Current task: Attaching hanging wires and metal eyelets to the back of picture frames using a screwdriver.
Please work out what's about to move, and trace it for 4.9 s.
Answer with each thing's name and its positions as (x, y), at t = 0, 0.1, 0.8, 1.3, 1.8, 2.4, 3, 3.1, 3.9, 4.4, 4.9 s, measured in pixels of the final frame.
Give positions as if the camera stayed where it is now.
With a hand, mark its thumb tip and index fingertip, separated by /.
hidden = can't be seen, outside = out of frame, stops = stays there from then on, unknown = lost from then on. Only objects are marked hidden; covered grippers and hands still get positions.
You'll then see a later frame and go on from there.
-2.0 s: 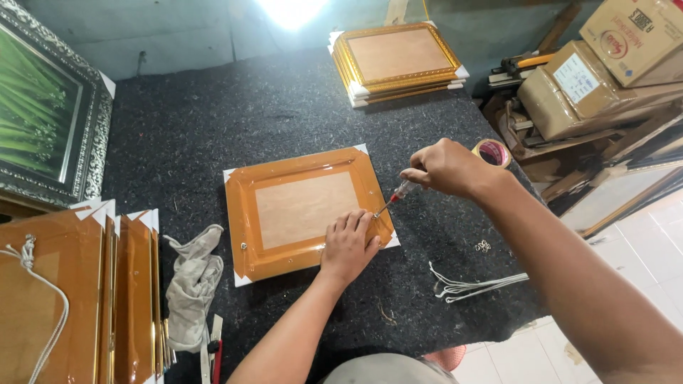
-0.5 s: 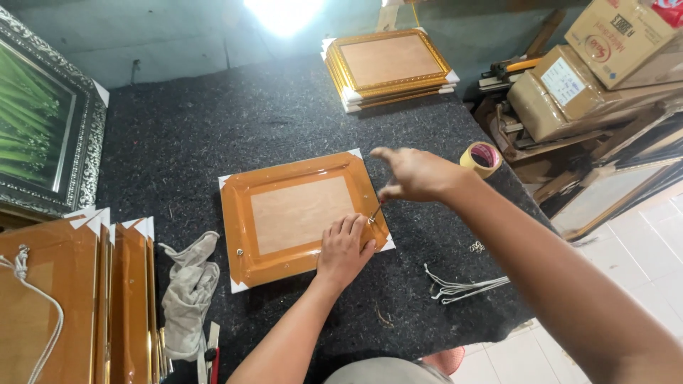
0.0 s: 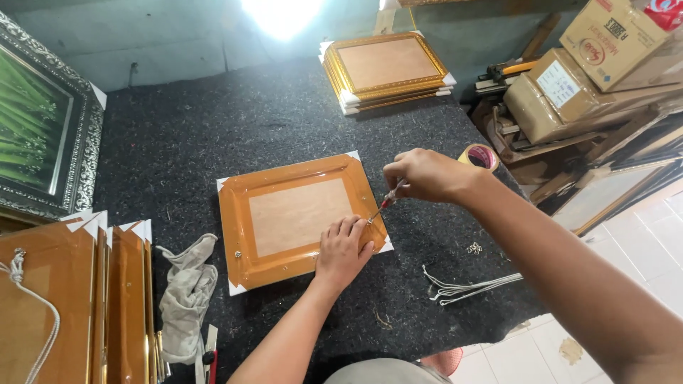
right hand: (398, 196)/(396, 189) (396, 194)/(396, 191) (387, 189)/(381, 176) (373, 199)/(377, 191) (375, 188)/(384, 188) (384, 176)/(392, 161) (399, 197)/(392, 196) (401, 201)/(394, 196) (385, 195)/(387, 191) (387, 182)/(406, 196) (398, 206)/(393, 202)

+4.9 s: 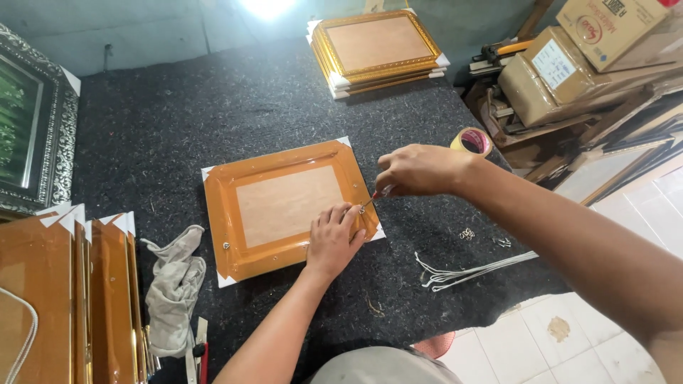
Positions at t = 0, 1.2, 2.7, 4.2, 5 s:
right hand: (391, 193)/(386, 190) (373, 163)/(383, 182) (387, 189)/(391, 183) (365, 201)/(369, 172) (412, 195)/(392, 190)

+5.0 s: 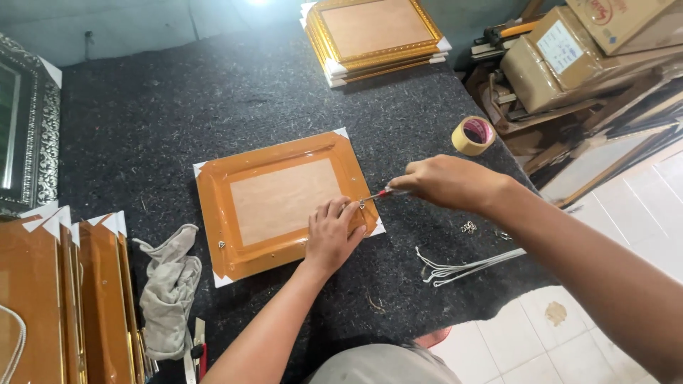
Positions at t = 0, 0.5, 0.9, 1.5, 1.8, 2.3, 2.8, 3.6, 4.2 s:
right hand: (414, 191)/(393, 186) (395, 170)/(410, 179) (386, 186)/(401, 185) (391, 207)/(381, 188) (385, 188)/(387, 178) (391, 190)/(388, 186) (398, 189)/(398, 172) (401, 193)/(404, 187) (394, 177)/(413, 180)

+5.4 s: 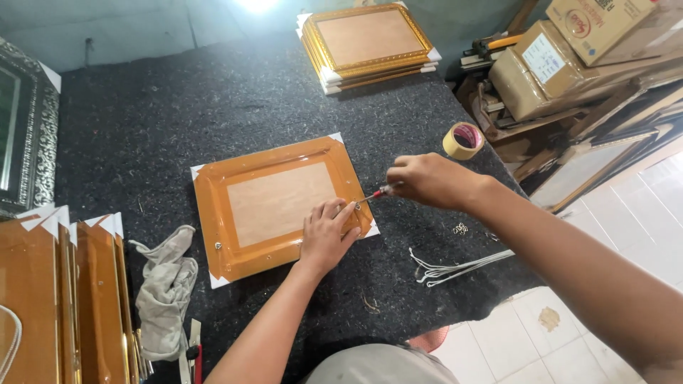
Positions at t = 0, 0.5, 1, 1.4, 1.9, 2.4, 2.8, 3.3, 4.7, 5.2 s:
right hand: (393, 189)/(396, 183) (389, 166)/(414, 177) (399, 194)/(402, 189) (382, 174)/(400, 148) (393, 197)/(389, 194) (391, 172)/(407, 177) (387, 183)/(381, 188) (381, 189)/(392, 187) (381, 201)/(377, 190) (388, 201)/(391, 196)

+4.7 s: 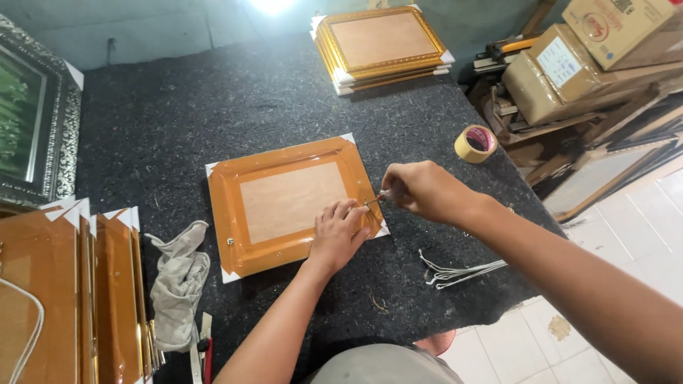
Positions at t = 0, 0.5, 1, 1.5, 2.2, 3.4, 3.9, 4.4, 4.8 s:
right hand: (392, 200)/(388, 190) (399, 201)/(402, 196) (394, 195)/(391, 185) (394, 190)/(401, 194) (402, 187)/(401, 177) (403, 176)/(419, 185) (403, 184)/(372, 163) (391, 188)/(388, 176) (396, 185)/(386, 191)

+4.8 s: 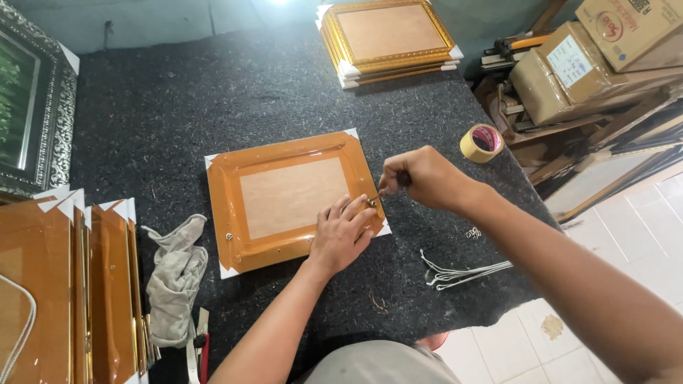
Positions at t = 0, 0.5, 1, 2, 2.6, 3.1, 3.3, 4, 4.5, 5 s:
screwdriver with clear and red handle: (387, 189) (395, 181) (402, 187) (398, 186) (389, 186) (391, 186) (392, 193) (399, 233) (418, 186) (424, 166)
left hand: (369, 234)/(374, 211) (370, 234)/(374, 205) (370, 233)/(374, 206) (372, 233)/(365, 204) stops
right hand: (402, 185)/(391, 192) (399, 158)/(422, 171) (432, 185)/(419, 196) (400, 199)/(401, 147) (409, 177)/(391, 190) (396, 176)/(392, 161) (411, 190)/(399, 190) (394, 241)/(400, 221) (408, 190)/(414, 180) (418, 166)/(414, 165)

